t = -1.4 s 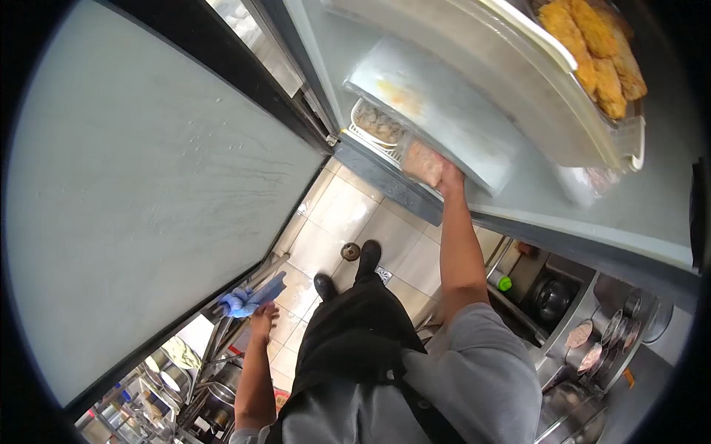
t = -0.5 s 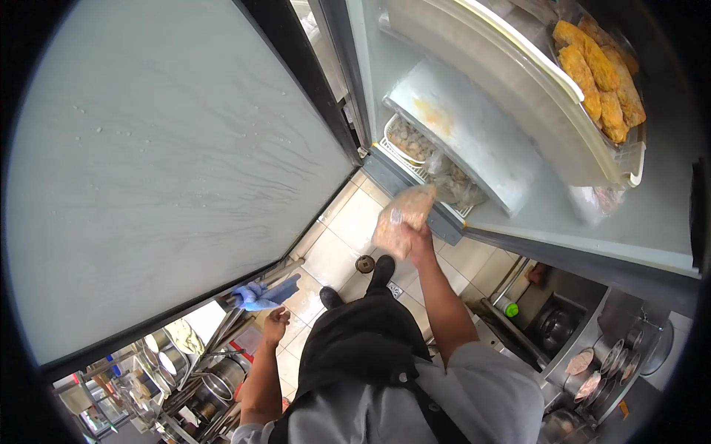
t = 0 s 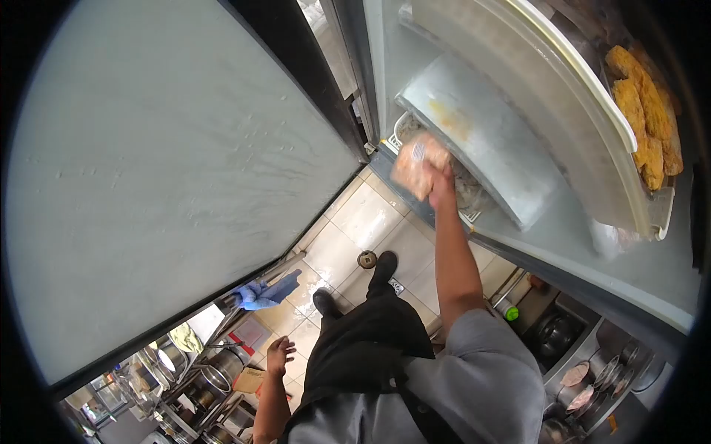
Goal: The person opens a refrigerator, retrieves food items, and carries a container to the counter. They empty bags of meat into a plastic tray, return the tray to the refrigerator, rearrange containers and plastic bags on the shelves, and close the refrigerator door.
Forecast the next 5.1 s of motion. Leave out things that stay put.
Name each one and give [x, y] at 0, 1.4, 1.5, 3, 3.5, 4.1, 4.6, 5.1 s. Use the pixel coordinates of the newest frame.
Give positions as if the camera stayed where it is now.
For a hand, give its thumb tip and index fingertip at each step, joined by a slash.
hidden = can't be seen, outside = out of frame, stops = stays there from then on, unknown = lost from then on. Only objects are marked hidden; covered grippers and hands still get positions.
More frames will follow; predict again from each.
pack of pink frozen meat: [420, 165] [436, 247] [441, 237] hidden hidden hidden [410, 147] [410, 147]
small white basket of shrimp: [404, 129] [411, 154] [410, 159] [407, 159] [422, 138] [428, 137] stops
left hand: [286, 339]/[287, 338] [389, 171]/[391, 166] [384, 177]/[389, 172] [380, 162]/[392, 156] [393, 138]/[411, 132] [388, 136]/[402, 143] [249, 301]/[249, 293] [179, 322]/[180, 307]
right hand: [425, 163]/[430, 151] [438, 254]/[444, 241] [445, 244]/[448, 230] [463, 150]/[469, 149] [457, 158]/[464, 153] [408, 194]/[417, 186] [415, 299]/[424, 299] [341, 290]/[351, 273]

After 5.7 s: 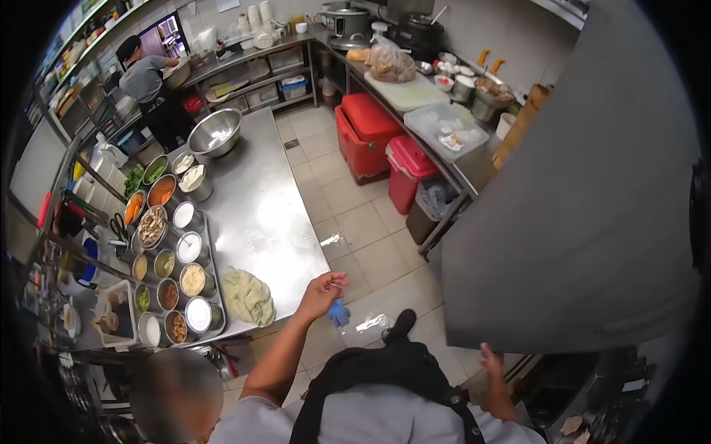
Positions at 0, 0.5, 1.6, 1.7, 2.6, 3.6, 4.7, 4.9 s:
gray refrigerator door: [583, 216] [576, 217] [548, 169] [548, 169] [548, 169] [547, 213] [526, 96] [462, 66]
clear bag of brown meat: [390, 62] [390, 62] [397, 60] [398, 61] [362, 109] [255, 213] [275, 226] [275, 226]
left hand: [337, 290]/[344, 276] [371, 237]/[371, 234] [401, 56]/[394, 49] [402, 56]/[395, 52] [352, 82]/[351, 84] [233, 189]/[228, 195] [481, 380]/[428, 248] [372, 197]/[321, 143]
right hand: [482, 345]/[488, 342] [516, 328]/[516, 331] [457, 240]/[460, 246] [451, 251]/[457, 254] [481, 288]/[480, 295] [540, 308]/[540, 307] [502, 340]/[511, 328] [535, 308]/[543, 298]

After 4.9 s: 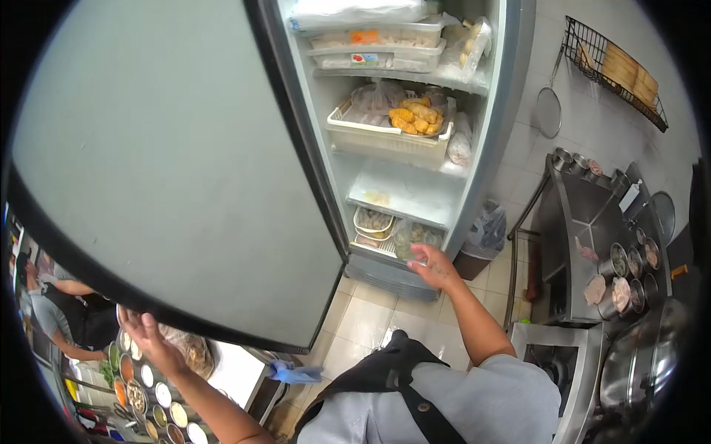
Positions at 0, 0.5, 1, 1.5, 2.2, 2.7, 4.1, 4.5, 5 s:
gray refrigerator door: [178, 172] [157, 250] stops
large white basket of food: [392, 114] [392, 114] [386, 113] [390, 116] [383, 109] [379, 113] [372, 218] [370, 226] [366, 224]
left hand: [140, 315]/[121, 303] [295, 172]/[290, 169] [342, 122]/[324, 127] [340, 123]/[335, 124] [339, 99]/[330, 103] [329, 104]/[319, 107] [318, 228]/[308, 226] [323, 233]/[315, 232] [360, 236]/[357, 221]
right hand: [410, 264]/[414, 248] [443, 129]/[456, 132] [445, 127]/[454, 129] [445, 120]/[447, 121] [448, 118]/[450, 118] [448, 123]/[449, 120] [421, 245]/[424, 241] [419, 235]/[425, 235] [419, 204]/[424, 202]

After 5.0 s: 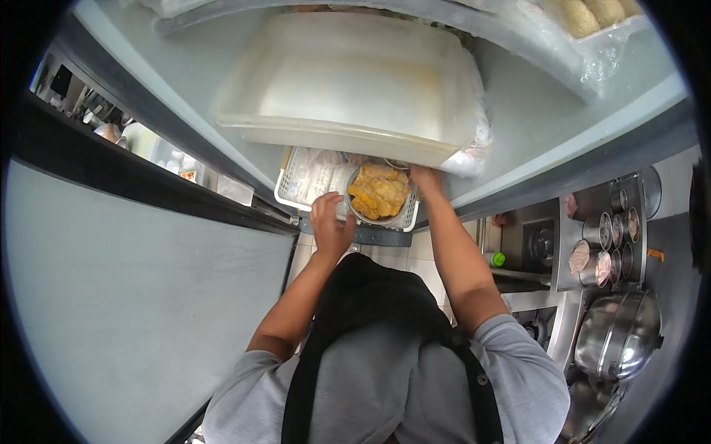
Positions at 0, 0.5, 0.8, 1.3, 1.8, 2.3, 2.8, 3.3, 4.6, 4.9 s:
small metal bowl of minced meat: [400, 164] [414, 196] [485, 264] [583, 235] stops
translucent plastic tub: [350, 91] [350, 91] [350, 91] [350, 91] [350, 91] [350, 91] [318, 119] [327, 104] [462, 386] [450, 388]
white plastic sheet: hidden hidden hidden hidden hidden hidden hidden [304, 53] [304, 53] [333, 90]
left hand: [347, 216]/[342, 199] [365, 188]/[369, 176] [374, 197]/[369, 183] [315, 277]/[303, 271] [260, 351]/[246, 358] [260, 361]/[259, 361] [233, 392]/[230, 390] outside [296, 408]/[300, 386] [342, 235]/[335, 218]
right hand: [410, 157]/[415, 153] [431, 208]/[431, 206] [495, 271]/[490, 274] [586, 243]/[577, 245] [506, 268]/[500, 274] [362, 224]/[381, 194] [339, 144]/[382, 135] [381, 169]/[431, 185] [471, 423]/[492, 426] [481, 417]/[501, 416]

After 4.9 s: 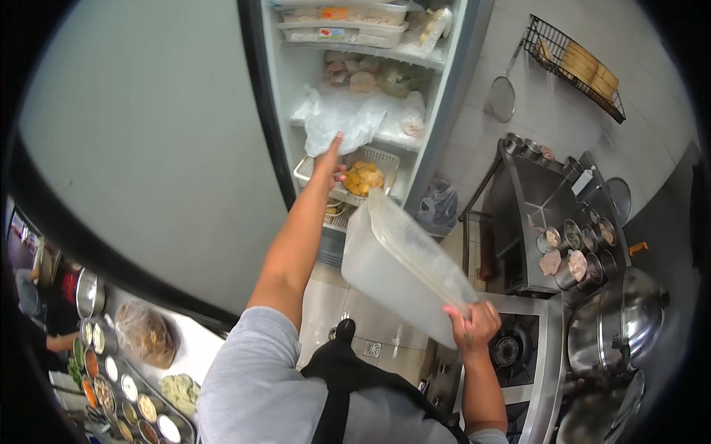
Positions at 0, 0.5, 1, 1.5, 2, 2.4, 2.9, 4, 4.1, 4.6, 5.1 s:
translucent plastic tub: [405, 266] [446, 281] [419, 263] [417, 272] [425, 281] [420, 280] [419, 273] [417, 278] [417, 278] [416, 274] [420, 267]
white plastic sheet: [344, 119] [347, 120] [355, 131] stops
bag of green and yellow vegetables: [401, 78] [401, 78] [401, 78] [403, 84] [394, 78] [362, 105] [357, 103] [357, 103] [357, 103] [358, 108] [363, 81]
small bag of pale meat: hidden hidden hidden hidden hidden [378, 77] hidden [399, 93] stops
left hand: [336, 137]/[334, 147] [300, 107]/[290, 95] [338, 104]/[333, 100] [408, 87]/[390, 69] [389, 57]/[378, 46] [356, 88]/[347, 76] [377, 60]/[373, 47] [407, 95]/[402, 86] [387, 93]/[377, 72] [349, 83]/[346, 82] [353, 41]/[352, 37]
right hand: [444, 309]/[467, 313] [462, 308]/[478, 320] [440, 285]/[453, 299] [435, 296]/[445, 310] [440, 305]/[444, 320] [435, 305]/[442, 317] [433, 292]/[440, 305] [434, 296]/[442, 309] [433, 295]/[440, 309] [432, 294]/[439, 305] [435, 285]/[440, 298]

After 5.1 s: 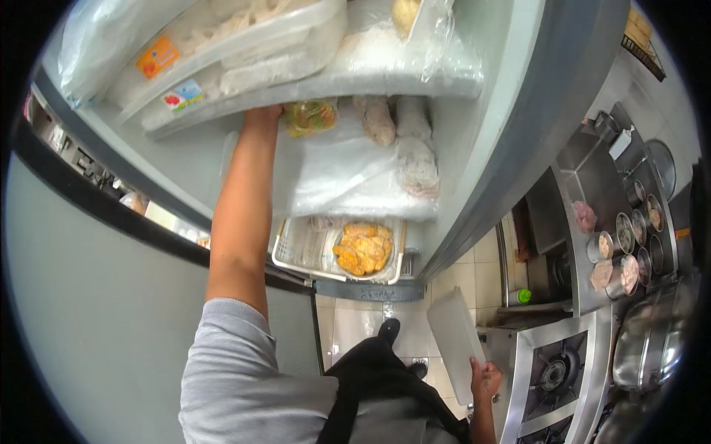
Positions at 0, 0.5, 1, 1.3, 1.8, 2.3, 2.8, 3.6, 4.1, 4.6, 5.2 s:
translucent plastic tub: [455, 342] [448, 329] [454, 336] [452, 350] [457, 352] [452, 339] [453, 343] [448, 376] [431, 422] [432, 422] [459, 357]
bag of green and yellow vegetables: [311, 117] hidden hidden hidden [333, 83] [333, 83] [333, 83] [333, 83] [333, 83] [333, 83] hidden
small bag of pale meat: [378, 120] [378, 120] [381, 122] [361, 123] [291, 100] hidden hidden hidden hidden hidden hidden
left hand: [265, 56]/[266, 45] [319, 49]/[303, 39] [395, 109]/[350, 87] [355, 112]/[352, 114] [284, 83]/[285, 80] [353, 74]/[339, 54] [428, 66]/[419, 45] [356, 230]/[348, 212] outside [283, 390]/[276, 376] [335, 106]/[323, 96]
right hand: [475, 362]/[481, 373] [463, 351]/[470, 365] [469, 359]/[475, 371] [473, 370]/[479, 384] [473, 374]/[480, 387] [468, 364]/[475, 374] [468, 367]/[473, 377] [471, 390]/[479, 395] [458, 429]/[471, 427] [457, 428]/[469, 424] [470, 386]/[480, 397]

